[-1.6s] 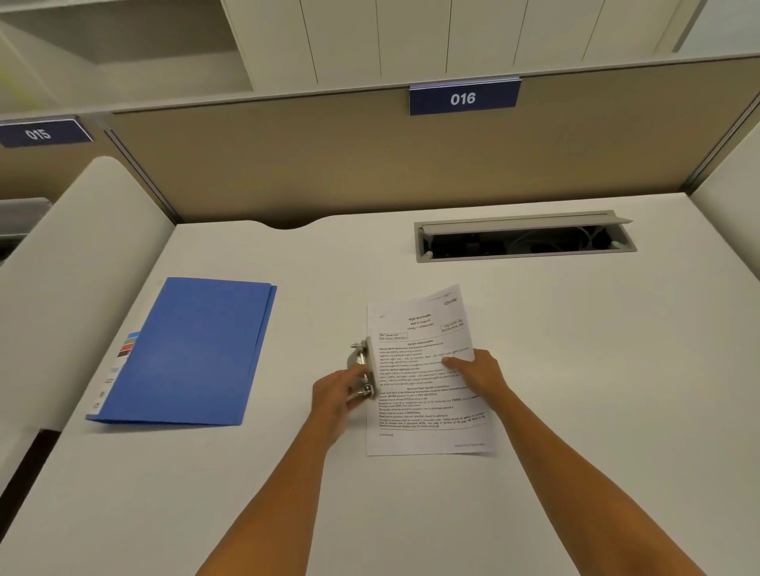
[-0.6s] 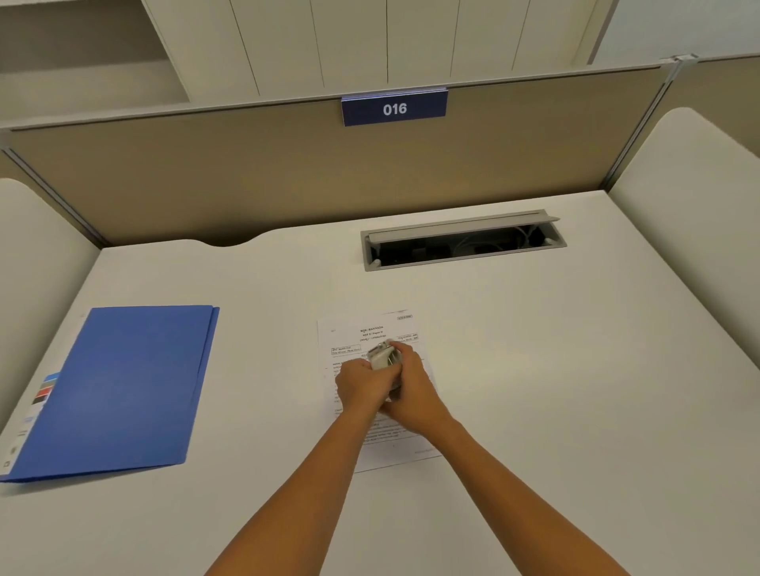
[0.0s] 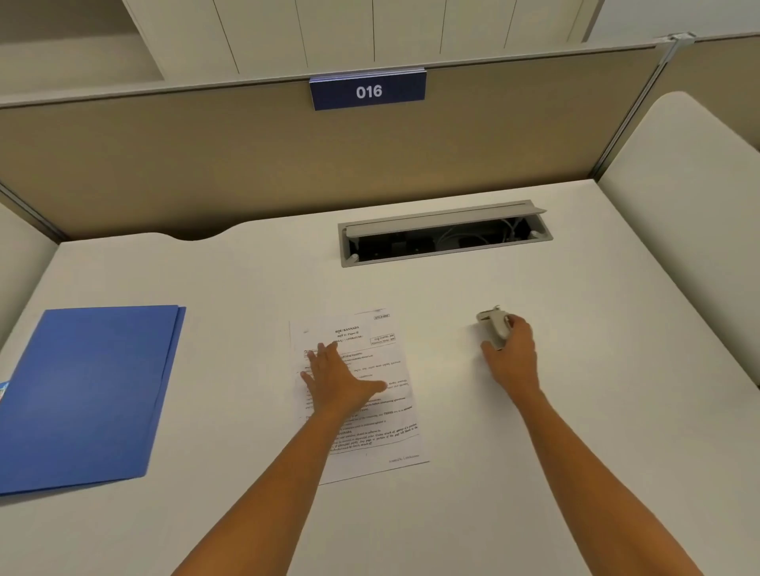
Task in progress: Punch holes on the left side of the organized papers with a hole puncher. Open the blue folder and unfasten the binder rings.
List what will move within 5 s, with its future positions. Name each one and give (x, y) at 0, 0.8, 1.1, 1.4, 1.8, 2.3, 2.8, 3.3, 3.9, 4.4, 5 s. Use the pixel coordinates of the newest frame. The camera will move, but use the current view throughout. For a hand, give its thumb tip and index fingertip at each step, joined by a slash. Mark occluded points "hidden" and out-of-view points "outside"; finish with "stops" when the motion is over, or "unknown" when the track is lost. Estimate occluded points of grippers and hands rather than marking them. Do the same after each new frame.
metal hole puncher: (496, 329) (533, 328) stops
stack of printed papers: (356, 392) (356, 392) (356, 392) (356, 392) (356, 392) (355, 393) (380, 386) (442, 376) (475, 372) stops
blue ring binder folder: (83, 395) (83, 395) (83, 395) (83, 395) (83, 395) (78, 395) (129, 392) (227, 391) (274, 382) (265, 368) (214, 392)
left hand: (385, 382)/(330, 343) (376, 410)/(324, 354) (376, 406)/(326, 354) (339, 382)/(285, 353) (217, 407)/(161, 396) (175, 421)/(134, 411) (224, 419)/(191, 397) (307, 434)/(296, 391) (322, 450)/(326, 395) (279, 434)/(273, 396) (131, 452)/(138, 435)
right hand: (487, 344)/(507, 319) (522, 335)/(543, 319) (514, 326)/(556, 310) (464, 340)/(493, 319) (397, 374)/(418, 347) (285, 447)/(283, 410) (306, 439)/(308, 409) (378, 409)/(375, 384) (404, 396)/(399, 377) (361, 399)/(349, 388) (303, 433)/(305, 402)

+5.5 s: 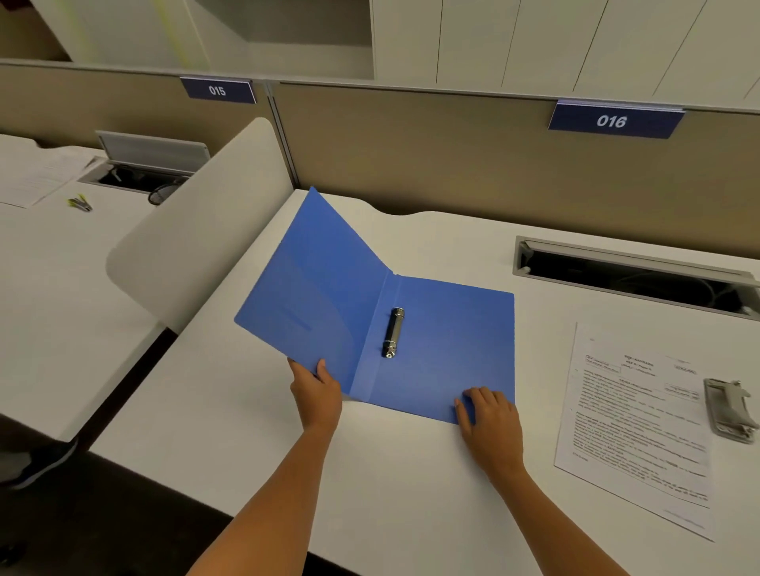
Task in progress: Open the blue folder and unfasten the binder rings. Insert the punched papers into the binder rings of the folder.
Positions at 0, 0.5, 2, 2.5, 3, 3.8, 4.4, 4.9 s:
blue ring binder folder: (380, 336) (381, 344) (382, 361) stops
left hand: (324, 363)/(300, 349) (315, 381)/(297, 370) (388, 351)/(371, 334) (389, 351)/(373, 332) (386, 352)/(371, 335) (398, 379)/(380, 363) (568, 429)/(565, 392) (589, 447)/(579, 416)
right hand: (458, 402)/(466, 401) (409, 393)/(424, 369) (387, 389)/(395, 358) (387, 388)/(396, 357) (390, 392)/(398, 362) (412, 397)/(424, 369) (643, 418)/(685, 421) (664, 430)/(725, 462)

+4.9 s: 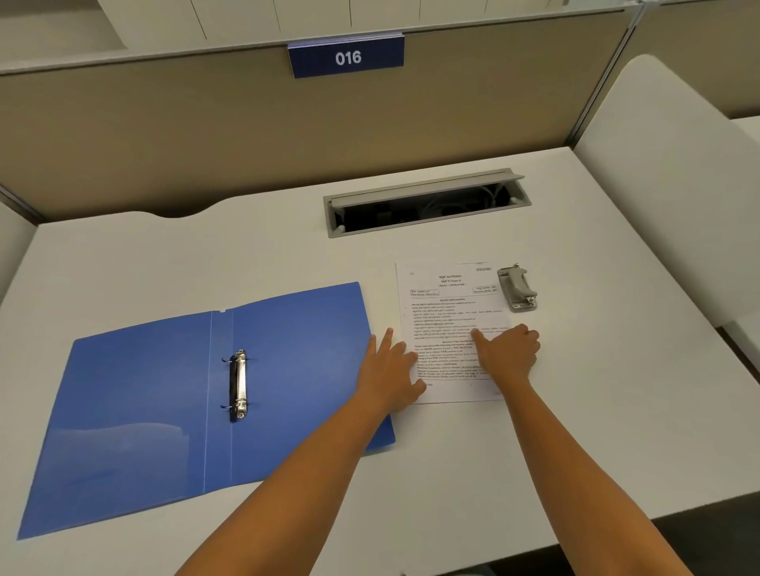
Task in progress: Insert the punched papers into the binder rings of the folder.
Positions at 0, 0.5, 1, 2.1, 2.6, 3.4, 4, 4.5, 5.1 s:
stack of printed papers: (457, 330) (458, 331) (454, 324) (469, 291) (414, 297) (295, 354) (288, 353) (293, 351) (299, 359)
left hand: (423, 377)/(414, 351) (426, 385)/(415, 351) (428, 378)/(415, 350) (419, 308)/(423, 297) (374, 316)/(377, 307) (232, 373)/(231, 384) (235, 359)/(231, 368) (239, 359)/(230, 372) (240, 378)/(227, 384)
right hand: (475, 330)/(520, 334) (485, 317)/(514, 337) (471, 309)/(477, 302) (483, 305)/(490, 280) (440, 288)/(437, 289) (308, 330)/(313, 328) (300, 326)/(307, 323) (305, 326)/(314, 319) (311, 340)/(320, 336)

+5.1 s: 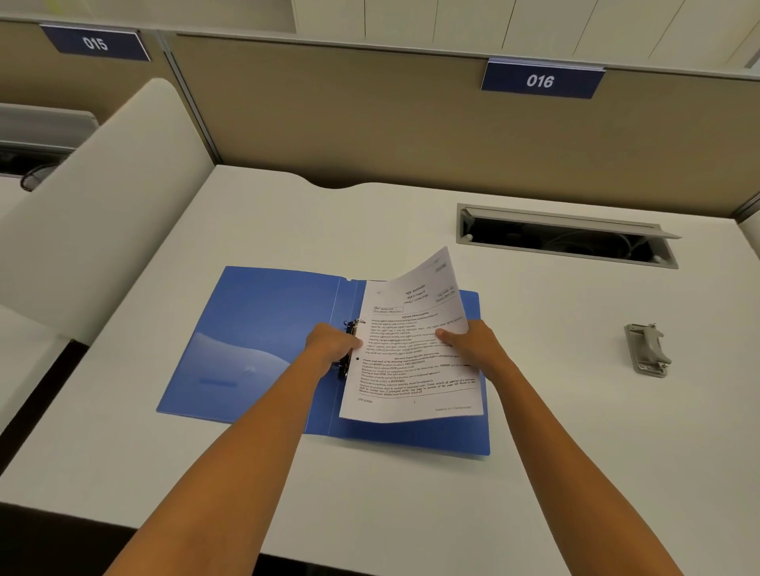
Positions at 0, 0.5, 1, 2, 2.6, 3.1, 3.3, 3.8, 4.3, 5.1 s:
left hand: (361, 344)/(348, 345) (351, 362)/(346, 361) (347, 367)/(347, 366) (358, 371)/(356, 373) (360, 367)/(335, 363) (376, 348)/(360, 327) (379, 348)/(363, 325) (375, 340)/(359, 325) (358, 330)/(355, 326) (364, 338)/(363, 342)
right hand: (437, 331)/(442, 331) (431, 329)/(436, 326) (427, 329)/(432, 324) (432, 329)/(439, 325) (435, 353)/(445, 349) (439, 344)/(440, 336) (437, 342)/(440, 334) (433, 331)/(435, 324) (445, 339)/(444, 330) (447, 348)/(448, 339)

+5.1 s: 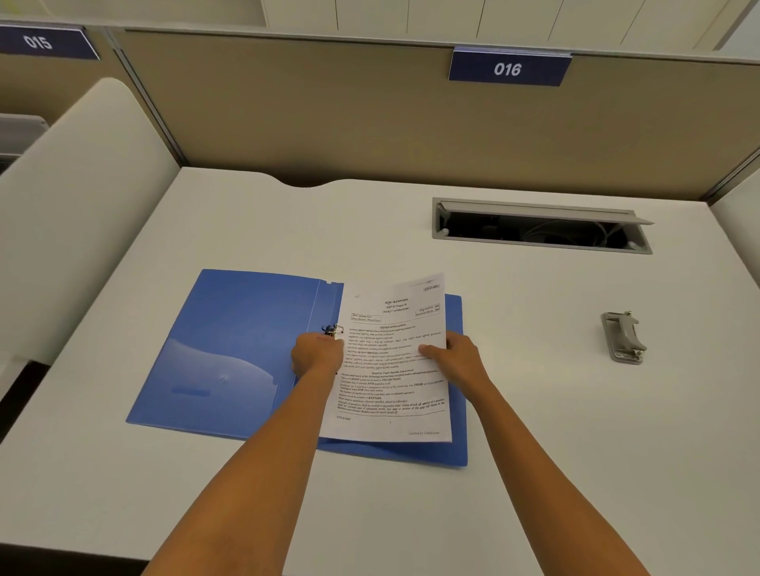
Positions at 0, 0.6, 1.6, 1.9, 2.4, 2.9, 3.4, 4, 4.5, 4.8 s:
stack of printed papers: (388, 357) (392, 364) (389, 365) (389, 365) (403, 364) (432, 355) (435, 356) (435, 355) (434, 352) (416, 353)
blue ring binder folder: (305, 360) (305, 360) (305, 360) (305, 360) (325, 361) (357, 369) stops
left hand: (339, 341)/(338, 346) (336, 347)/(319, 347) (333, 369)/(317, 371) (332, 367)/(324, 373) (351, 369)/(343, 375) (387, 371)/(375, 389) (400, 384)/(376, 359) (399, 385)/(379, 361) (400, 367)/(381, 348) (435, 349)/(433, 345)
right hand: (423, 348)/(424, 338) (430, 363)/(453, 340) (419, 373)/(442, 346) (419, 374)/(443, 345) (433, 370)/(455, 343) (458, 383)/(498, 363) (459, 399)/(501, 381) (457, 403)/(506, 385) (458, 398)/(496, 373) (439, 385)/(460, 364)

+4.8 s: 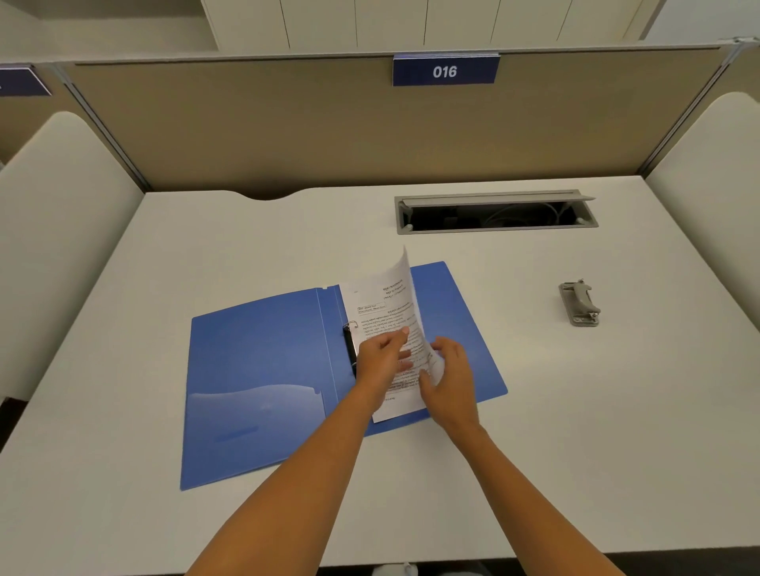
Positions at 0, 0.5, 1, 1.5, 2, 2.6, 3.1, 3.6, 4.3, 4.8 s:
stack of printed papers: (389, 338) (389, 335) (393, 335) (405, 336) (406, 337) (408, 337) (409, 337) (390, 341) (369, 352) (375, 349)
left hand: (406, 332)/(405, 329) (410, 332)/(407, 328) (407, 336)/(404, 330) (410, 345)/(410, 341) (417, 339)/(414, 331) (417, 340)/(409, 331) (399, 342)/(397, 342) (307, 347)/(304, 353) (246, 396)/(249, 398) (310, 330)/(301, 337)
right hand: (414, 365)/(431, 343) (401, 365)/(416, 342) (413, 355)/(426, 340) (420, 352)/(438, 329) (421, 349)/(423, 335) (428, 349)/(426, 333) (450, 335)/(446, 342) (450, 355)/(462, 354) (450, 360)/(462, 357) (421, 327)/(423, 324)

